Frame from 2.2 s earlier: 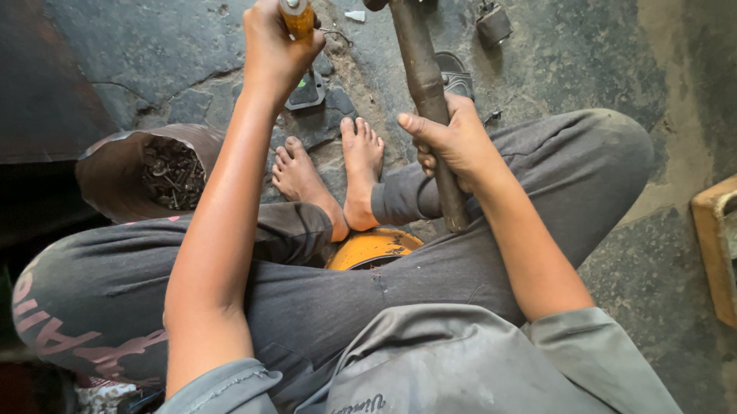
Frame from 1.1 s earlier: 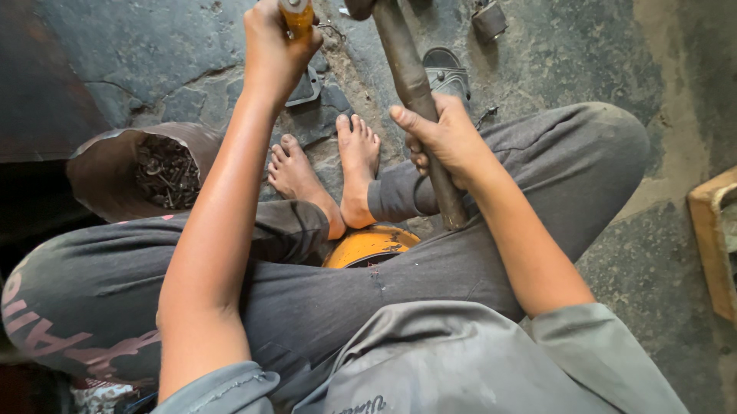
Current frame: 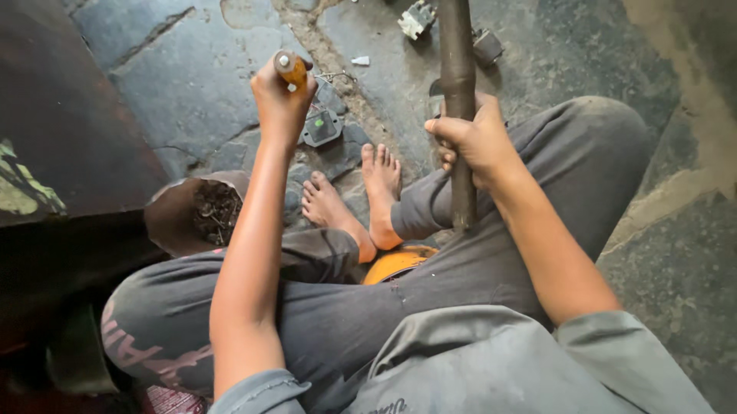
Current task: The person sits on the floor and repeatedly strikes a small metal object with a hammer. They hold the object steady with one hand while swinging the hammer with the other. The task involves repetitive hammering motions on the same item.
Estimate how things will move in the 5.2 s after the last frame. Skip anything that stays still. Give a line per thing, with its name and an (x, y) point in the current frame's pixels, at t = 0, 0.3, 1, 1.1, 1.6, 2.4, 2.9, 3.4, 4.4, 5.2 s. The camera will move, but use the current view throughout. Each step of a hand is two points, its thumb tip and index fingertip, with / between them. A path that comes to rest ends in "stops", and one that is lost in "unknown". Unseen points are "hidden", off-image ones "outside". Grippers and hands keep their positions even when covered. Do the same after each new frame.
hammer with wooden handle: (458, 75) (455, 83) (427, 96) (425, 95) (431, 99) (382, 124) (436, 94) (434, 89) (399, 109) (415, 86)
screwdriver with orange handle: (296, 79) (308, 79) (311, 85) (314, 92) (309, 89) hidden hidden (328, 84) hidden (326, 96)
left hand: (307, 74)/(303, 68) (321, 78)/(313, 73) (324, 84)/(314, 80) (325, 90)/(315, 85) (325, 87)/(315, 87) unknown
right hand: (429, 123)/(442, 120) (431, 128)/(445, 126) (412, 142)/(425, 133) (411, 143)/(424, 136) (415, 144)/(426, 137) (364, 132)/(383, 104) (415, 127)/(431, 119) (420, 136)/(433, 135) (386, 149)/(394, 144) (400, 129)/(414, 124)

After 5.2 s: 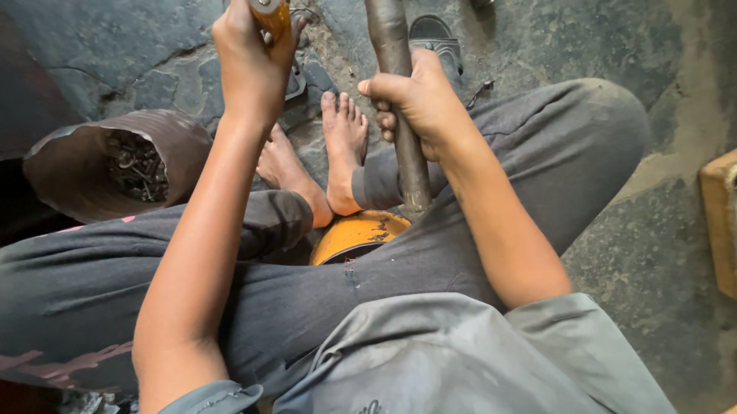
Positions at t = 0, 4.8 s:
hammer with wooden handle: (388, 29) (432, 64)
right hand: (365, 84)/(382, 79) (453, 81)/(422, 121)

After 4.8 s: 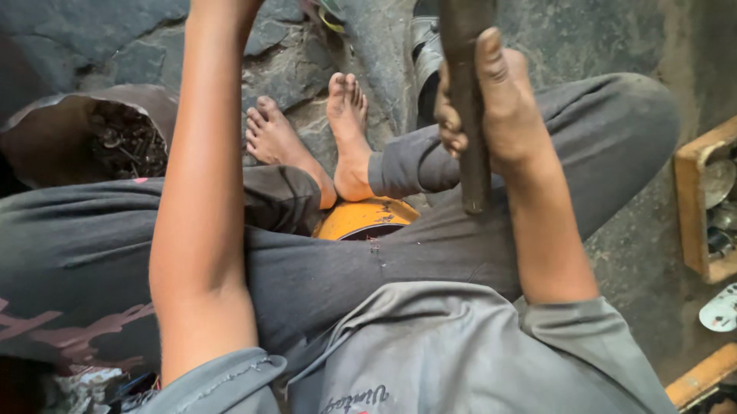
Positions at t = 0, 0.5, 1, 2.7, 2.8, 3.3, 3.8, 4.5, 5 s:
hammer with wooden handle: (465, 29) (505, 21) (506, 9) outside (467, 2) (456, 10) (454, 8) (448, 14) (443, 18)
screwdriver with orange handle: hidden (277, 13) (308, 61) outside outside outside outside hidden hidden
small dark metal motor with green sticker and wires: hidden (299, 49) hidden (287, 33) stops
right hand: (493, 43)/(446, 92) (483, 50)/(482, 78) (508, 37)/(483, 72) (446, 35)/(454, 55) (442, 34)/(452, 51) (432, 42)/(443, 50) (427, 56)/(440, 58) (424, 64)/(434, 62) (419, 67)/(432, 65)

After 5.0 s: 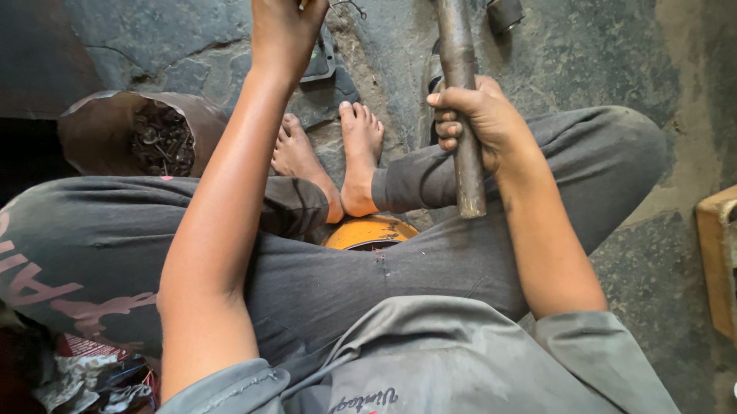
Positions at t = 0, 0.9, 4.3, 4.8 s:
hammer with wooden handle: (457, 55) (427, 61) (433, 48) (418, 49)
right hand: (432, 98)/(445, 97) (433, 65)/(425, 107) (396, 85)/(420, 94) (390, 104)/(412, 98)

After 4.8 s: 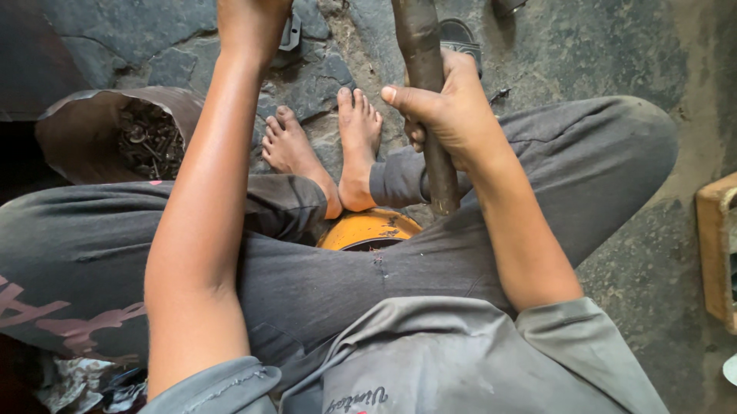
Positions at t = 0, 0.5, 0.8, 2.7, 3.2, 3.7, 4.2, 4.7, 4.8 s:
hammer with wooden handle: (417, 34) (400, 29) outside (349, 21) (411, 7) (397, 30) outside (426, 23) (445, 18)
right hand: (387, 93)/(410, 87) (388, 48)/(395, 81) (379, 43)/(388, 71) (350, 43)/(361, 48) (391, 42)/(404, 61) (373, 66)/(388, 72) (373, 51)/(410, 27) (392, 75)/(416, 77) (404, 68)/(429, 71)

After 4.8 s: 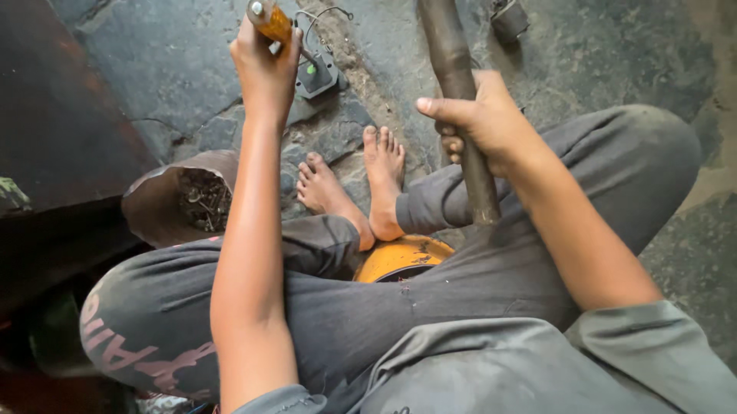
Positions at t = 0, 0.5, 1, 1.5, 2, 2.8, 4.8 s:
hammer with wooden handle: (450, 60) (431, 86) (424, 93) (437, 66) (426, 82) (405, 95) (431, 111)
screwdriver with orange handle: (282, 32) (312, 77) (299, 81) (284, 47) (297, 52) (302, 51) hidden
small dark metal motor with green sticker and wires: (314, 76) (329, 86) (308, 100) stops
left hand: (295, 27)/(277, 16) (325, 91)/(311, 68) (301, 87)/(290, 60) (301, 38)/(273, 28) (309, 47)/(289, 36) (316, 53)/(300, 46) unknown
right hand: (418, 109)/(442, 108) (413, 133)/(424, 133) (409, 139)/(424, 140) (414, 108)/(434, 107) (407, 123)/(426, 122) (391, 130)/(404, 135) (411, 152)/(428, 152)

